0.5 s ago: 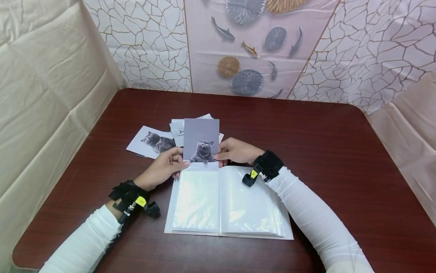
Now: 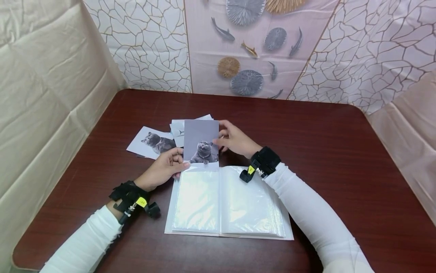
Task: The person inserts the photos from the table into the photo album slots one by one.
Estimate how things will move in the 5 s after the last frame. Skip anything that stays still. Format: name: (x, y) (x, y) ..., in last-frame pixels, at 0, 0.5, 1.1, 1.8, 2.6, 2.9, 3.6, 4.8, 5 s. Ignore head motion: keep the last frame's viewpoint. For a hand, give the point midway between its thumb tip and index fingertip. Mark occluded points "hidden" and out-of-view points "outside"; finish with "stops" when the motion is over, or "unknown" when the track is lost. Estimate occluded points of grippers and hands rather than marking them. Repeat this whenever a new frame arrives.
photo of gray cat on gray background: (201, 145) (201, 145) (202, 148) (202, 154) (202, 162) (202, 165) (202, 169) (201, 174) (202, 174)
right hand: (218, 133) (214, 126) (215, 130) (215, 136) (216, 143) (216, 144) (216, 146) (216, 150) (216, 152)

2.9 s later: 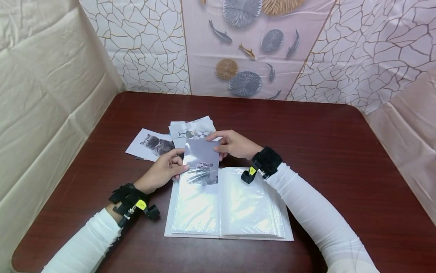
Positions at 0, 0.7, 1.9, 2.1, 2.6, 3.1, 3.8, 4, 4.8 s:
photo of gray cat on gray background: (201, 166) (201, 170) (200, 175) (200, 176) (200, 180) (200, 183) (199, 188) (199, 188) (198, 193)
right hand: (214, 145) (214, 147) (215, 151) (214, 153) (214, 155) (214, 159) (213, 162) (213, 162) (212, 166)

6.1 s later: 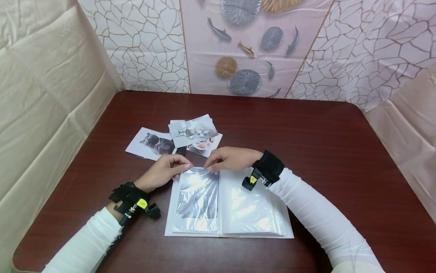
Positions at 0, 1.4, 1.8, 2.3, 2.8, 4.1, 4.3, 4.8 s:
pale photo with chair-like shape: (193, 130) (195, 131) (196, 132) (196, 132) (198, 133) (224, 138) (224, 134) (227, 130)
photo of dark cat on white background: (151, 143) (151, 143) (155, 144) (152, 141) (155, 136) stops
left hand: (196, 166) (183, 130) (184, 130) (184, 133) (186, 134) (210, 128) (214, 126) (222, 141)
right hand: (211, 170) (247, 171) (248, 169) (248, 168) (249, 167) (250, 145) (252, 148) (251, 155)

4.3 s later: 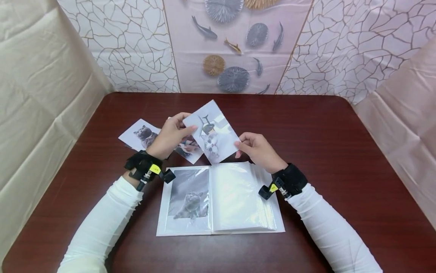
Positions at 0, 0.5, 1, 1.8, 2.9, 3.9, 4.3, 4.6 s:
pale photo with chair-like shape: (212, 132) (215, 128) (214, 130) (210, 128) (212, 131) (223, 134) stops
left hand: (202, 124) (211, 139) (209, 140) (206, 139) (208, 141) (219, 143) (221, 145) (219, 138)
right hand: (240, 145) (239, 152) (236, 164) (235, 166) (241, 163) (239, 153) stops

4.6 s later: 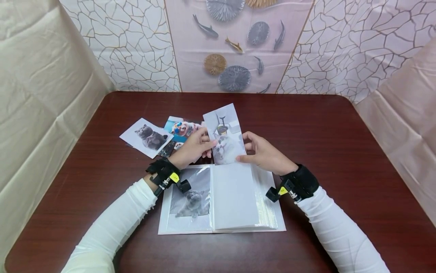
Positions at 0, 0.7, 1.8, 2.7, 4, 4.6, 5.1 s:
pale photo with chair-like shape: (225, 135) (225, 136) (227, 143) (228, 150) (229, 155) stops
left hand: (220, 137) (214, 122) (218, 128) (221, 132) (222, 137) stops

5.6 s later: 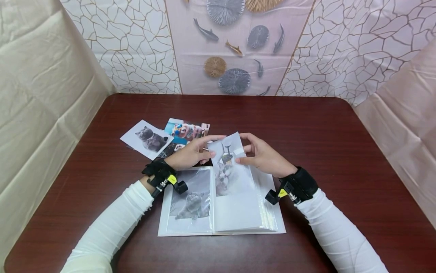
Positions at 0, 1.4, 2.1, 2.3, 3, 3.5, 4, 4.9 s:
pale photo with chair-like shape: (230, 164) (231, 169) (231, 172) (231, 173) (232, 178) (233, 183) (234, 186) (235, 191)
left hand: (224, 145) (225, 148) (226, 150) (227, 150) (227, 153) (228, 156) (228, 158) (229, 161)
right hand: (239, 149) (238, 148) (239, 151) (239, 152) (239, 154) (239, 156) (240, 157) (240, 160)

